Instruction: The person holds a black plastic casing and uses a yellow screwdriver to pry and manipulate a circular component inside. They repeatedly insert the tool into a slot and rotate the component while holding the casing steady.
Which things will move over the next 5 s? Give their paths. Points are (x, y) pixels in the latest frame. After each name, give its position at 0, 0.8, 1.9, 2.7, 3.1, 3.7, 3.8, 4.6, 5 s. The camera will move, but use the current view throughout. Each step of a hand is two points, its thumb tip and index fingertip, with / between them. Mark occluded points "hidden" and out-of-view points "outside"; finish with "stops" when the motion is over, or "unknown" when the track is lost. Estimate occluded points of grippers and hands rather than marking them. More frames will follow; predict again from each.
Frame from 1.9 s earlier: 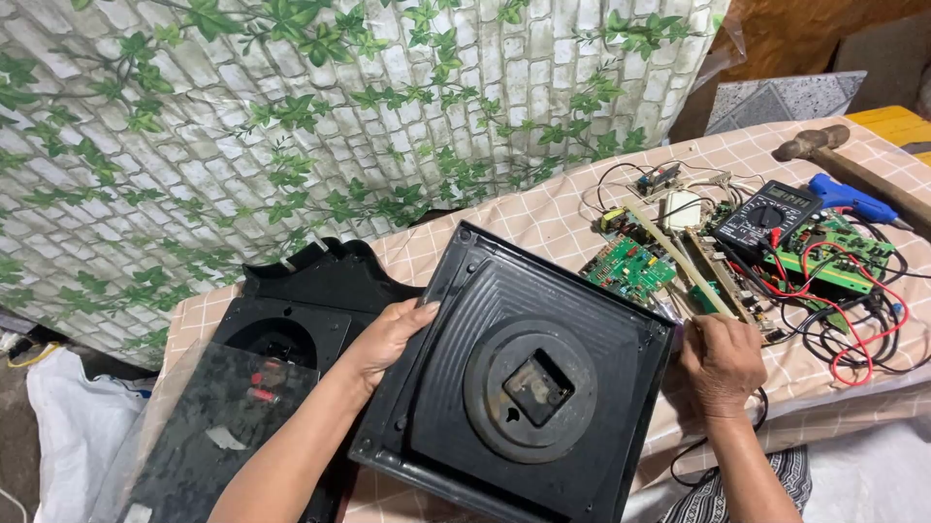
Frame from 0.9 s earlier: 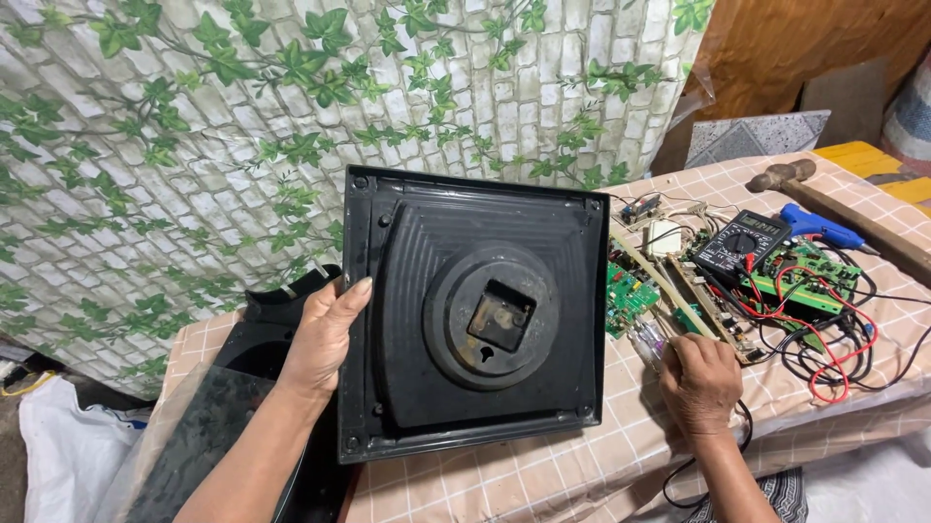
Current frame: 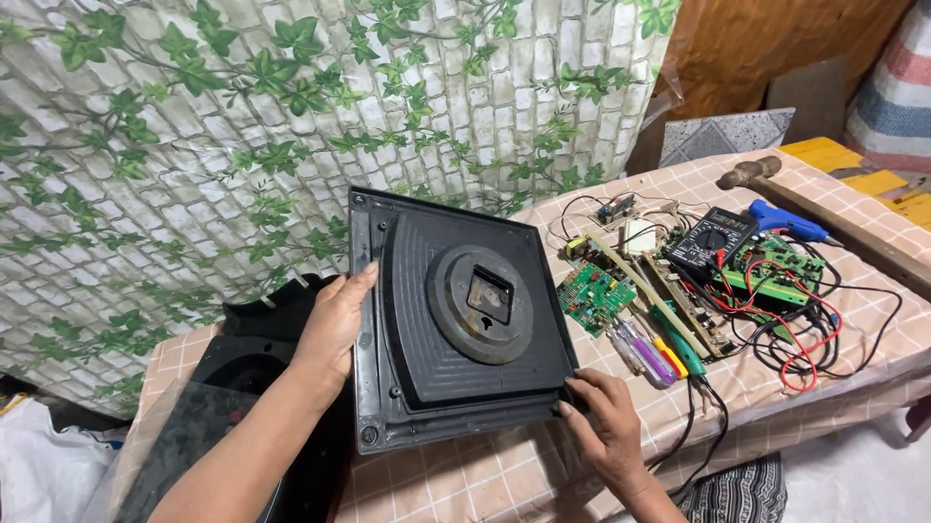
black plastic casing: (460, 317) (466, 316) (467, 319) (461, 332) (454, 350) (432, 359) (431, 349) (425, 353) (422, 360)
left hand: (373, 267)/(342, 281) (388, 264)/(392, 260) (390, 280)/(386, 267) (368, 313)/(371, 303) (352, 324)/(358, 319) (332, 350)/(341, 320) (338, 354)/(350, 325) (353, 371)/(358, 326) (336, 377)/(347, 334)
right hand: (566, 406)/(569, 381) (554, 397)/(559, 385) (559, 404)/(577, 417) (568, 357)/(577, 328) (582, 375)/(583, 348) (550, 400)/(555, 367) (553, 390)/(557, 351) (485, 428)/(491, 352) (481, 411)/(483, 357)

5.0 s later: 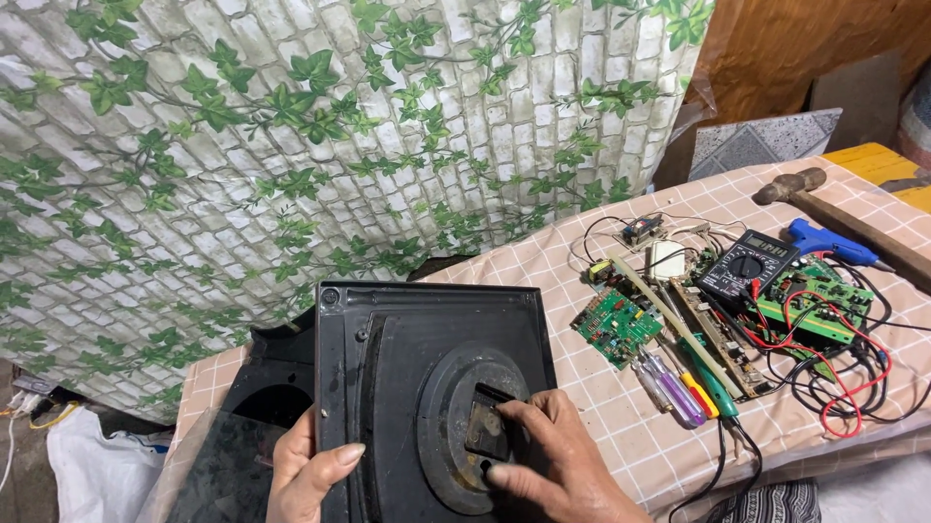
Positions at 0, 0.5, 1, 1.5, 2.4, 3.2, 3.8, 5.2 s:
black plastic casing: (436, 417) (439, 417) (437, 414) (439, 411) (437, 408) (441, 410) (448, 407) (444, 364)
left hand: (350, 441)/(362, 388) (344, 438)/(359, 401) (347, 431)/(361, 389) (342, 426)/(359, 390) (337, 417)/(353, 388) (359, 428)/(373, 390) (379, 414)/(389, 385) (435, 256)/(448, 256)
right hand: (495, 474)/(499, 410) (489, 456)/(490, 405) (486, 453)/(492, 407) (486, 446)/(495, 409) (489, 420)/(494, 395) (506, 387)/(510, 373) (505, 382)/(519, 368) (523, 393)/(525, 367)

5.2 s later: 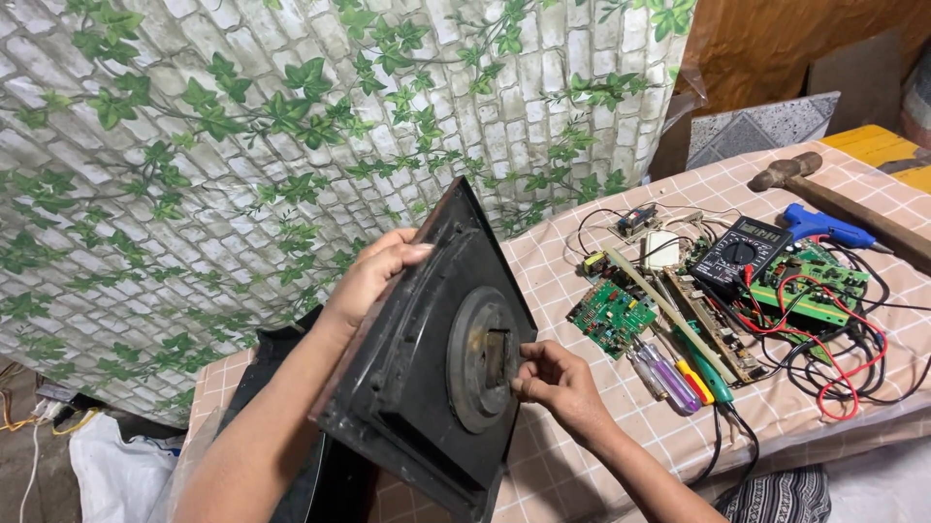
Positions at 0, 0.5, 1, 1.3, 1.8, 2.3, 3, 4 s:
black plastic casing: (436, 356) (426, 348) (422, 341) (419, 342) (413, 347) (422, 349) (427, 345) (435, 346)
left hand: (422, 250)/(436, 250) (389, 225)/(410, 231) (374, 213)/(395, 210) (373, 212)/(391, 208) (356, 225)/(375, 221) (370, 210)/(379, 224) (377, 203)/(380, 214) (388, 242)/(390, 215)
right hand: (517, 383)/(518, 358) (499, 355)/(517, 355) (493, 343)/(519, 358) (490, 345)/(518, 358) (489, 361)/(500, 331) (491, 368)/(486, 321) (504, 331)/(500, 307) (508, 384)/(504, 320)

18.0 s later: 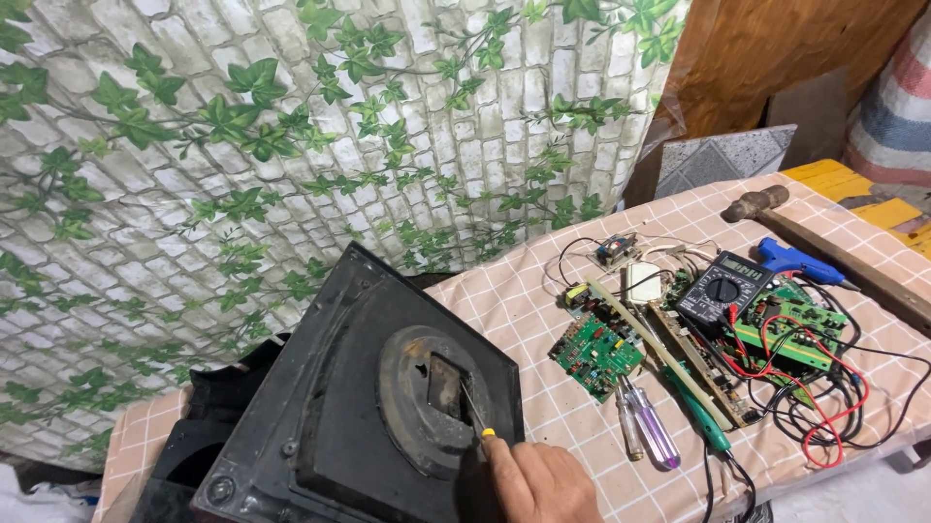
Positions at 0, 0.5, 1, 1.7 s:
yellow screwdriver: (487, 433) (464, 459) (531, 455) outside
right hand: (487, 448)/(494, 440) (474, 486)/(470, 461) (524, 477)/(523, 450) outside

